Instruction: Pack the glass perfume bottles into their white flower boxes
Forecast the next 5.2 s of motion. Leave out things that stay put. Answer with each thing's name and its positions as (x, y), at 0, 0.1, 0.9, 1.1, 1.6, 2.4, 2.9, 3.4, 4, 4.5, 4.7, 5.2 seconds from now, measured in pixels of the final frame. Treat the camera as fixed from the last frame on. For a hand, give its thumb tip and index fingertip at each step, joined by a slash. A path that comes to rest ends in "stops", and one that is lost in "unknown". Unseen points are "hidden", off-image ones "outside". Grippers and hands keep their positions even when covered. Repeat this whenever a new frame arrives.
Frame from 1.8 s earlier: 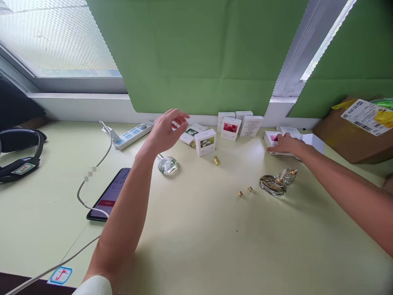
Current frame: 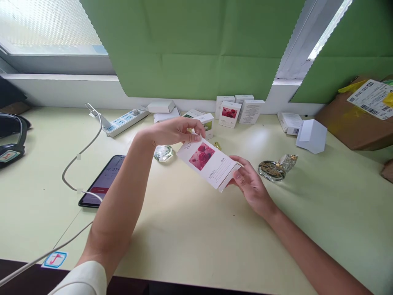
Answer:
white box with red flower picture: (209, 162) (209, 162) (212, 160) (213, 159) (215, 158) (221, 161) (205, 174) (207, 177) (206, 177) (201, 177) stops
round glass perfume bottle with pink label: (288, 162) (288, 162) (288, 162) (288, 162) (288, 162) (288, 162) (288, 162) (289, 159) (289, 157) (301, 156) (301, 158) (255, 150)
left hand: (201, 140)/(204, 139) (201, 140)/(205, 139) (205, 143)/(211, 139) (210, 141)/(214, 141) (211, 141)/(215, 139) (220, 144)/(223, 142) (212, 155)/(216, 154) (215, 161)/(223, 152) (216, 161)/(222, 153) (226, 170)/(230, 162) (229, 184)/(231, 175) (233, 185)/(245, 181)
right hand: (235, 172)/(231, 158) (234, 173)/(230, 159) (238, 168)/(235, 158) (239, 168)/(237, 158) (237, 170)/(236, 156) (240, 173)/(243, 160) (317, 161)/(322, 157) unknown

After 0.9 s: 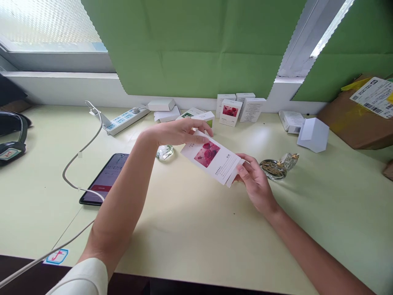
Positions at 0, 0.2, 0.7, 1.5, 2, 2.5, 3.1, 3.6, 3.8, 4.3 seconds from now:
white box with red flower picture: (212, 159) (214, 158) (215, 157) (222, 161) (205, 173) (207, 176) (207, 176) (201, 176) stops
round glass perfume bottle with pink label: (289, 161) (289, 161) (289, 161) (289, 161) (289, 161) (290, 159) (290, 156) (303, 155) (303, 157) (256, 149)
left hand: (206, 142)/(212, 138) (211, 140)/(215, 140) (211, 140)/(216, 138) (221, 143)/(223, 141) (212, 154)/(216, 153) (216, 160)/(224, 151) (216, 160)/(222, 152) (226, 169)/(230, 161) (230, 183)/(232, 174) (233, 185)/(246, 181)
right hand: (239, 167)/(236, 158) (240, 167)/(237, 157) (238, 170)/(237, 155) (240, 172)/(244, 159) (319, 161)/(324, 157) unknown

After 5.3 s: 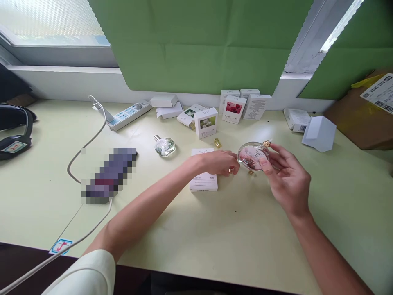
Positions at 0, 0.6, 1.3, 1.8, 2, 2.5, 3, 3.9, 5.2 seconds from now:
round glass perfume bottle with pink label: (252, 157) (242, 165) (233, 170) stops
small gold spray nozzle: (231, 170) hidden hidden (238, 151) (237, 156) (236, 159) (236, 161) hidden hidden
left hand: (228, 174)/(235, 176) (225, 156)/(225, 159) (224, 156)/(226, 156) (236, 153)/(242, 153) (237, 158)/(244, 159) (236, 162)/(243, 163) (242, 158)/(242, 163) (242, 158)/(247, 156) (217, 140)/(227, 138)
right hand: (262, 161)/(270, 144) (248, 170)/(253, 151) (238, 176)/(238, 159) (238, 173)/(238, 158) (240, 172)/(236, 159) stops

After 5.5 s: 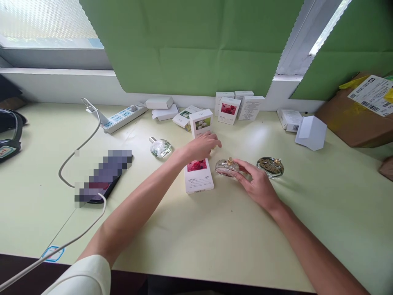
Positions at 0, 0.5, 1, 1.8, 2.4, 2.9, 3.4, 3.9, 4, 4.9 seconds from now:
gold cylindrical bottle cap: (213, 145) (211, 147) (226, 141) (232, 156) (232, 155) (231, 162) stops
left hand: (207, 150)/(221, 149) (206, 149)/(215, 148) (228, 144)/(232, 139) (235, 165)/(239, 161) (240, 162)/(240, 161) (244, 156)/(241, 158) stops

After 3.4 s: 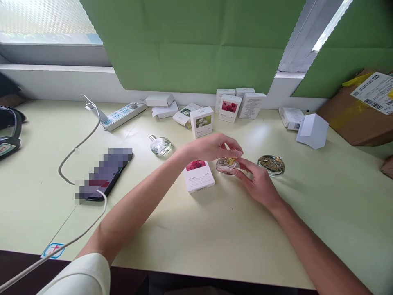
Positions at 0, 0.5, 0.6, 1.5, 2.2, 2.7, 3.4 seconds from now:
white box with red flower picture: (199, 174) (199, 174) (199, 174) (199, 174) (197, 169) (198, 168) (211, 153)
round glass perfume bottle with pink label: (228, 166) (228, 167) (227, 167) (227, 167) (228, 167) (229, 167) (254, 145)
gold cylindrical bottle cap: (231, 161) (231, 161) (230, 161) (230, 160) (232, 157) (234, 158) (278, 133)
left hand: (243, 155)/(242, 156) (243, 155)/(243, 155) (243, 155)/(243, 155) (242, 154)/(241, 155) (201, 155)/(196, 142) (197, 154)/(198, 148) (211, 147)/(223, 142)
right hand: (236, 171)/(231, 159) (235, 170)/(231, 159) (236, 170)/(231, 159) (235, 171)/(230, 159) (232, 173)/(231, 161) (234, 171)/(233, 160) (263, 149)/(268, 137)

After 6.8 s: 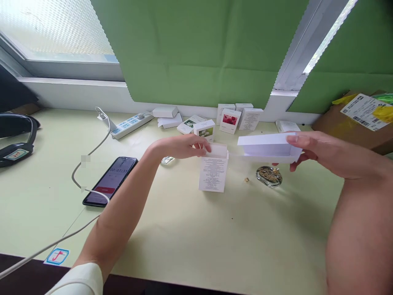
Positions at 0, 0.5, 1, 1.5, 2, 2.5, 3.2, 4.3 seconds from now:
white folded cardboard insert: (269, 147) (239, 146) (229, 151) (226, 150) (221, 156) (225, 155) (226, 153) (234, 136)
left hand: (206, 153)/(209, 153) (209, 161)/(216, 146) (221, 146)/(225, 130) (225, 142)/(229, 137) (225, 140)/(227, 141) (215, 142)/(212, 141) (222, 138)/(215, 139) (223, 125)/(205, 111)
right hand: (285, 138)/(275, 145) (256, 134)/(239, 141) (242, 137)/(228, 143) (240, 133)/(226, 139) (226, 157)/(223, 134) (232, 156)/(224, 138) (232, 154)/(226, 136) (237, 141)/(237, 120)

